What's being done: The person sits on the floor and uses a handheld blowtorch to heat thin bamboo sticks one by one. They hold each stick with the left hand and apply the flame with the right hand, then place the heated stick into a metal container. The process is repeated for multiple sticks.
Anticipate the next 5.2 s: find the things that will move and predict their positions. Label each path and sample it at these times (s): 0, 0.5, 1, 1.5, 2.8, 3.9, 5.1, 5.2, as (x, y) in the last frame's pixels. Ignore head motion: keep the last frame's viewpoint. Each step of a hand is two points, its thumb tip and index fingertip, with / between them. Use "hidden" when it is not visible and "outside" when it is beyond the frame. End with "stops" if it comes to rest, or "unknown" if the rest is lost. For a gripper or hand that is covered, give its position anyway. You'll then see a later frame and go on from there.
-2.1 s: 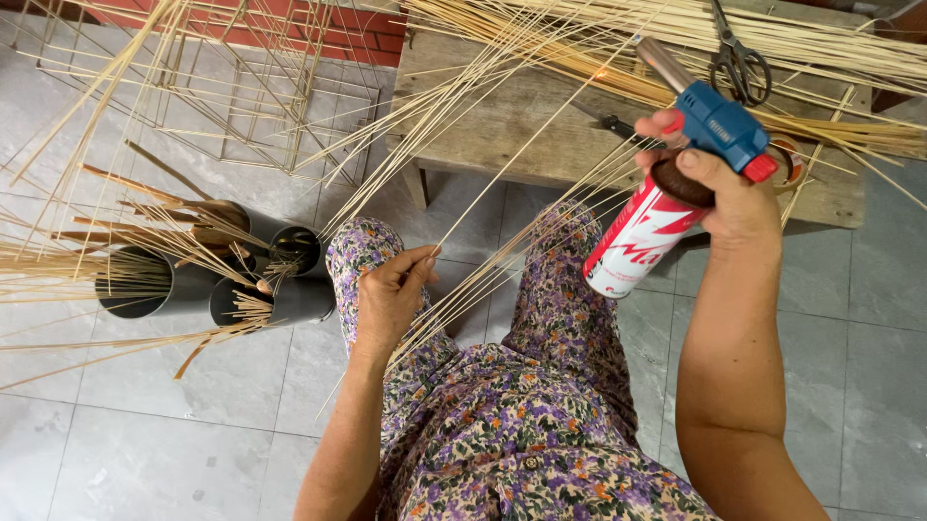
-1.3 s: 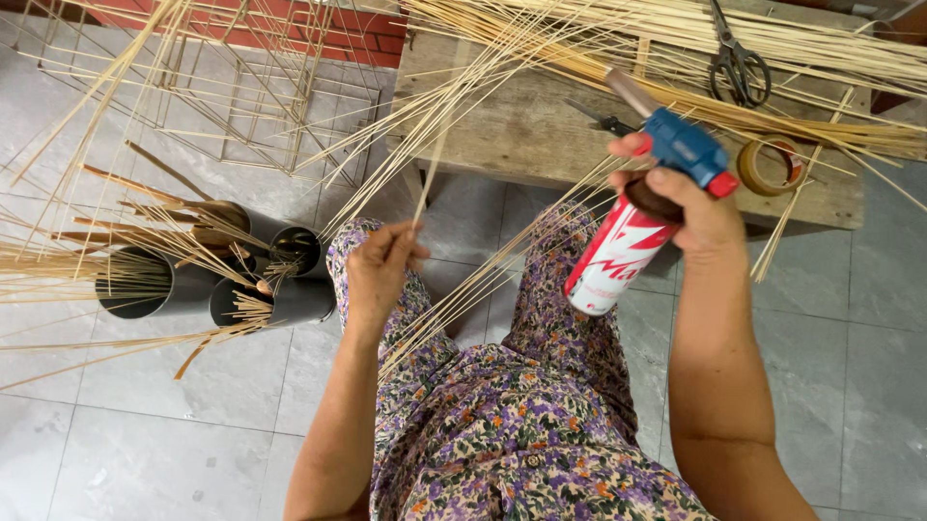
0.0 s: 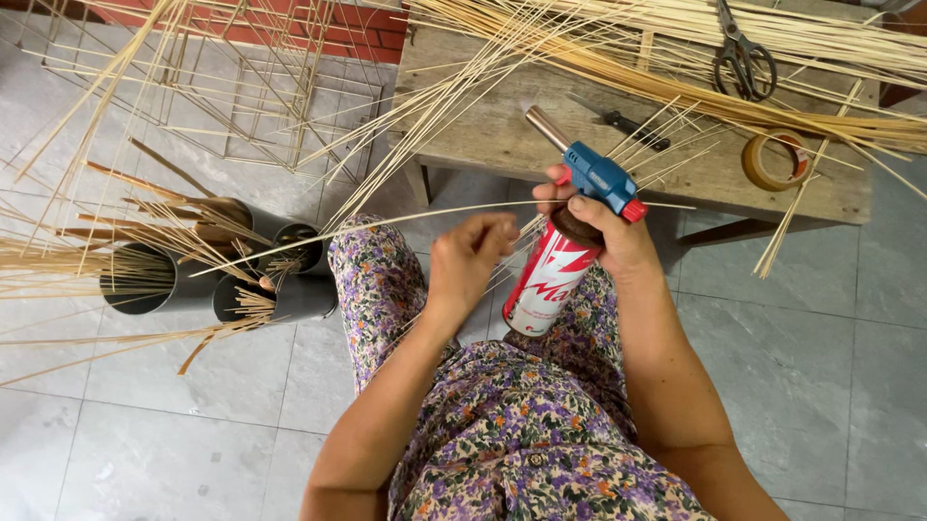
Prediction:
blue blowtorch with red and white gas can: (574, 232) (585, 229) (616, 242) (571, 279) (592, 275) (633, 226) (659, 253) (659, 256)
thin bamboo stick: (442, 211) (487, 223) (430, 208) (438, 215) (435, 228) (460, 208) hidden hidden
left hand: (505, 225)/(509, 216) (459, 239)/(462, 228) (420, 225)/(424, 220) (431, 222)/(434, 217) (431, 241)/(428, 229) (453, 214)/(456, 205) (490, 253)/(487, 251) (483, 244)/(480, 243)
right hand: (576, 205)/(563, 169) (588, 204)/(569, 168) (621, 227)/(607, 168) (553, 286)/(527, 240) (579, 279)/(548, 235) (646, 201)/(631, 155) (679, 231)/(660, 193) (677, 235)/(655, 197)

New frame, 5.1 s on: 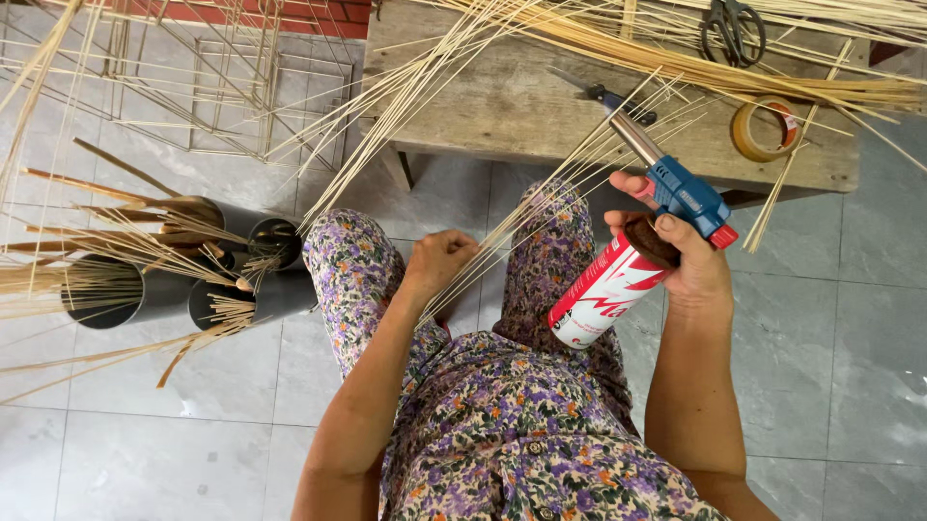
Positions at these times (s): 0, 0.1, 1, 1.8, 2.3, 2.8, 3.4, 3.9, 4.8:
blue blowtorch with red and white gas can: (645, 246) (645, 249) (623, 265) (569, 286) (615, 230) (683, 162) (597, 255) (647, 189) (582, 276)
thin bamboo stick: (507, 221) (505, 216) (464, 190) (446, 208) (453, 203) (467, 195) (455, 197) stops
left hand: (474, 249)/(471, 247) (466, 240)/(464, 238) (426, 236)/(424, 231) (423, 247)/(422, 241) (411, 260)/(409, 252) (409, 267)/(409, 258) (407, 263)/(407, 253) (408, 264)/(410, 257) (419, 259)/(421, 249)
right hand: (664, 224)/(644, 184) (662, 228)/(639, 188) (626, 250)/(601, 208) (558, 285)/(528, 240) (614, 212)/(595, 168) (694, 130)/(690, 93) (582, 248)/(558, 202) (649, 167)/(632, 126) (569, 279)/(538, 233)

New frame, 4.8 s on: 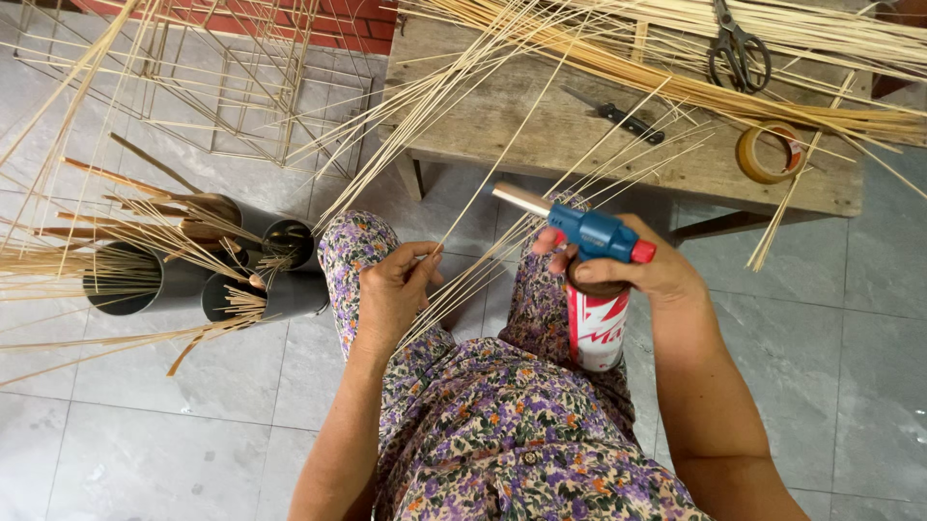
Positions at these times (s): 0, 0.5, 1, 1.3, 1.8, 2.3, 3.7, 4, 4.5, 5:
blue blowtorch with red and white gas can: (597, 278) (676, 188) (698, 150) (643, 188) (582, 230) (574, 235) (593, 254) (638, 208) (626, 218) (649, 200)
thin bamboo stick: (471, 204) (479, 213) (476, 205) (355, 152) (448, 206) (473, 194) (451, 201) (463, 202) stops
left hand: (437, 257)/(438, 248) (435, 270)/(438, 258) (424, 269)/(425, 257) (368, 167)/(366, 154) (501, 177)/(497, 174) (485, 186)/(484, 183) (443, 228)/(444, 210) (441, 243)/(443, 224) (437, 247)/(438, 226) (437, 249)/(438, 232)
right hand: (584, 280)/(554, 236) (680, 161)/(666, 119) (712, 112)/(697, 88) (653, 157)/(635, 122) (595, 211)/(577, 156) (583, 216)/(564, 162) (583, 250)/(563, 190) (642, 188)/(629, 130) (624, 205)/(609, 146) (652, 182)/(639, 123)

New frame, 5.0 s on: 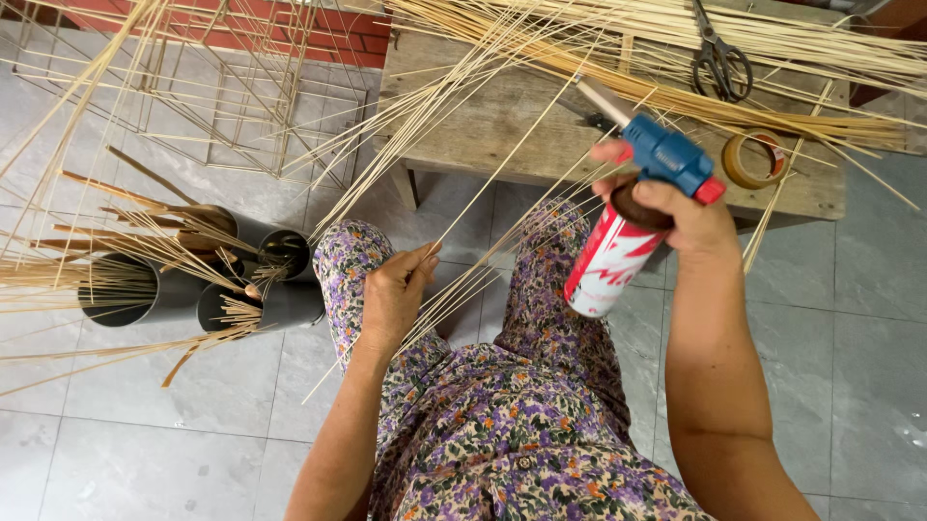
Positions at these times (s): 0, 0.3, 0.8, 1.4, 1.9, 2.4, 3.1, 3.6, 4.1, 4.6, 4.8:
blue blowtorch with red and white gas can: (639, 210) (653, 187) (652, 183) (587, 270) (612, 242) (620, 222) (649, 254) (662, 265) (648, 266) (649, 267) (642, 270)
thin bamboo stick: (456, 220) (456, 222) (456, 223) (444, 221) (445, 223) (446, 247) hidden hidden hidden hidden hidden
thin bamboo stick: hidden hidden hidden hidden hidden hidden hidden hidden (527, 229) (518, 224) (489, 214)
left hand: (434, 261)/(435, 244) (434, 261)/(436, 244) (433, 263)/(434, 244) (433, 254)/(434, 239) (436, 255)/(439, 245) (451, 257)/(454, 262) (466, 90)/(448, 55) (488, 255)/(479, 249) (495, 276)/(487, 265) (480, 253)/(477, 249) (462, 247)/(462, 242)
right hand: (641, 192)/(627, 136) (658, 168)/(645, 117) (658, 161)/(640, 122) (575, 269)/(549, 219) (607, 230)/(582, 185) (630, 201)/(612, 150) (666, 236)/(641, 195) (680, 246)/(657, 207) (663, 249)/(641, 210) (659, 248)/(640, 211) (649, 255)/(625, 213)

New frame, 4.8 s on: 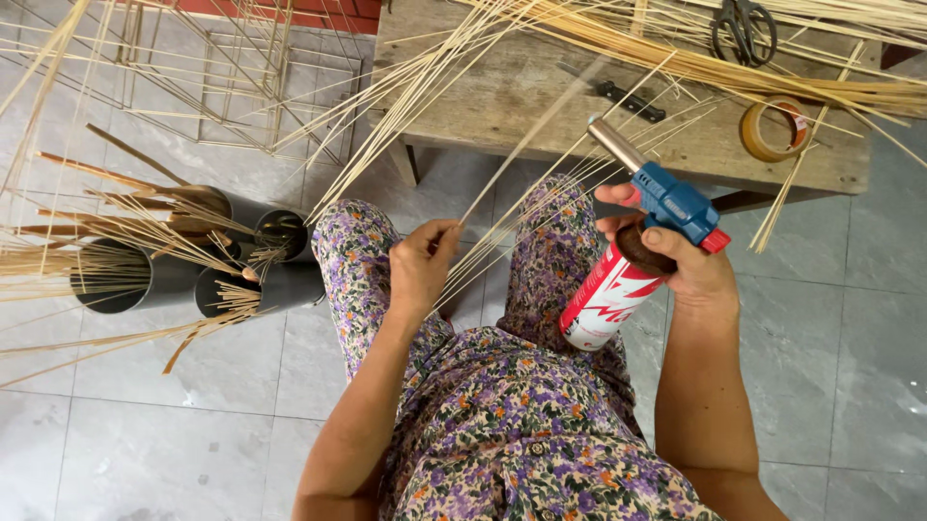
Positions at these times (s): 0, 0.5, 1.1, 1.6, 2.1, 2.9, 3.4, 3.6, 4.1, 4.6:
blue blowtorch with red and white gas can: (642, 253) (578, 269) (632, 197) (688, 129) (661, 165) (599, 265) (674, 166) (673, 166) (597, 253) (690, 155)
thin bamboo stick: (484, 194) (465, 180) (471, 176) (477, 185) (472, 188) (464, 180) stops
left hand: (455, 229)/(456, 224) (426, 239)/(426, 230) (414, 257)/(413, 245) (411, 268)/(412, 253) (407, 269)/(408, 256) (410, 257)/(409, 243) stops
right hand: (649, 238)/(625, 192) (565, 270)/(537, 221) (629, 181)/(611, 132) (697, 94)/(683, 62) (665, 142)/(645, 103) (598, 275)/(557, 235) (682, 147)/(657, 106) (681, 147)/(657, 104) (585, 253)/(554, 209) (699, 134)/(676, 97)

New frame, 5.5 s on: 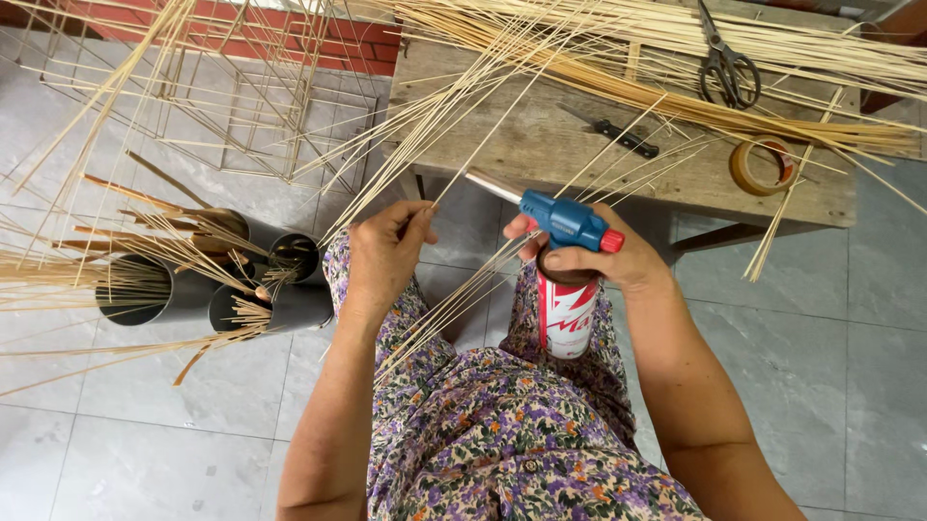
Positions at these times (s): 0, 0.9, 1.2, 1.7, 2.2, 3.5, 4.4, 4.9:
blue blowtorch with red and white gas can: (568, 269) (607, 224) (594, 232) (596, 221) (591, 242) (629, 220) (623, 225) (634, 210)
thin bamboo stick: (453, 181) (402, 145) (445, 124) (502, 193) (457, 214) (443, 224) (437, 237) (465, 232)
left hand: (426, 211)/(430, 202) (399, 136)/(409, 133) (442, 123)/(441, 120) (518, 249)/(518, 234) (447, 227)/(452, 218) (435, 239)/(435, 224) (445, 235)/(444, 220) (455, 248)/(469, 228)
right hand: (554, 264)/(528, 222) (617, 199)/(598, 165) (613, 206)/(591, 163) (608, 198)/(595, 153) (595, 224)/(570, 175) (633, 199)/(617, 154) (629, 205)/(613, 153) (643, 186)/(625, 140)

